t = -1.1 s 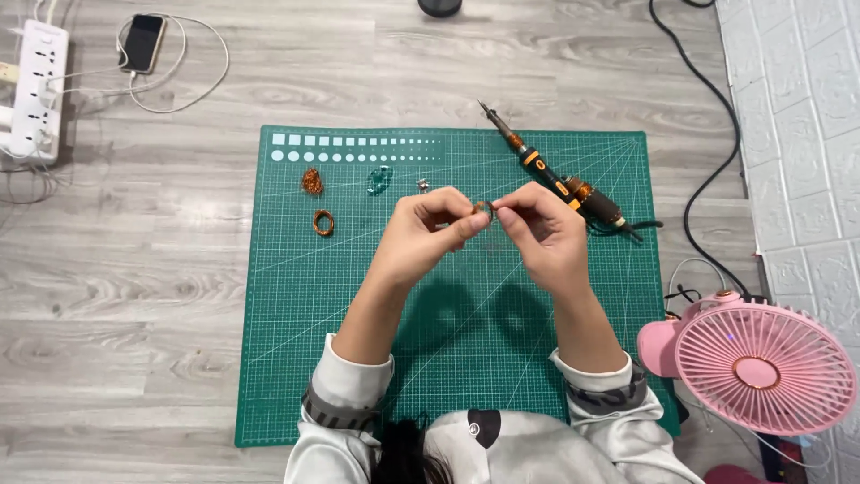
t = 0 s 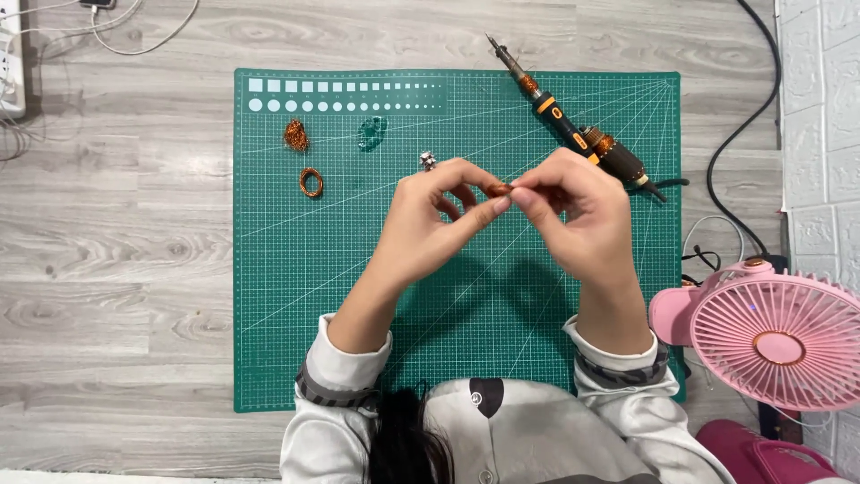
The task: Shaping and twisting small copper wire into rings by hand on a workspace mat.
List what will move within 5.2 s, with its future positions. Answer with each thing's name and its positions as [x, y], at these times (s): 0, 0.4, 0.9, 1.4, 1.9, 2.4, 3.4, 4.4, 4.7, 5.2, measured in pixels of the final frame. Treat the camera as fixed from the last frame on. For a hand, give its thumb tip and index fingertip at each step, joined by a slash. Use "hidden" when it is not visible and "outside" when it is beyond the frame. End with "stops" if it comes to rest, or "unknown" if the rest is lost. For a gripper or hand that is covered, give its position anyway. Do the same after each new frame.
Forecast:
small copper wire ring: [500, 191] [495, 204] [504, 202] [504, 202] [496, 196] [517, 198] [506, 202] [517, 219] [519, 219] [525, 213]
left hand: [502, 202]/[501, 189] [486, 200]/[487, 200] [493, 197]/[497, 195] [495, 196]/[497, 195] [486, 185]/[489, 184] [510, 208]/[512, 195] [497, 207]/[494, 199] [509, 220]/[508, 210] [513, 219]/[512, 213] [521, 219]/[518, 210]
right hand: [514, 187]/[513, 191] [508, 201]/[504, 204] [521, 189]/[517, 191] [521, 194]/[515, 196] [518, 202]/[512, 194] [529, 201]/[529, 202] [526, 209]/[517, 207] [532, 241]/[541, 232] [530, 240]/[545, 225] [529, 224]/[535, 224]

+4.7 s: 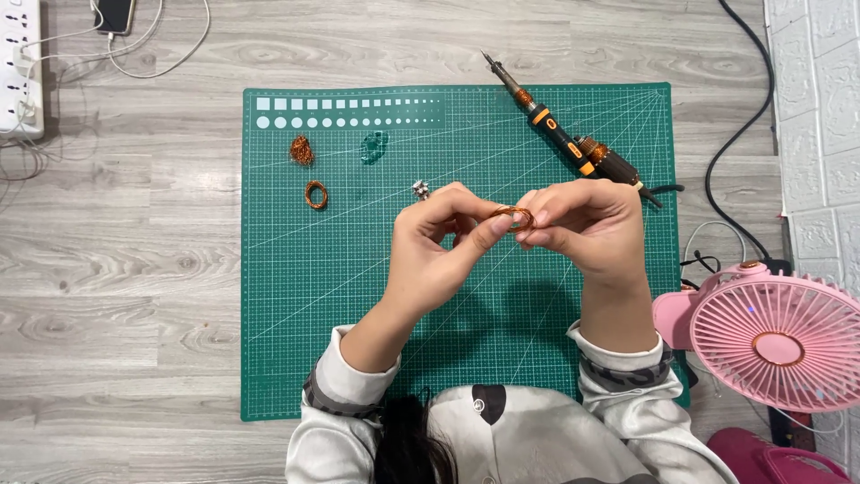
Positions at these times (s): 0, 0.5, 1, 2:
small copper wire ring: [513, 219] [518, 213] [514, 241] [522, 241]
left hand: [507, 219]/[506, 213] [515, 218]/[511, 210] [512, 236]/[512, 229] [508, 243]/[503, 224]
right hand: [525, 239]/[539, 224] [523, 224]/[529, 224] [525, 244]/[526, 252] [533, 246]/[534, 261]

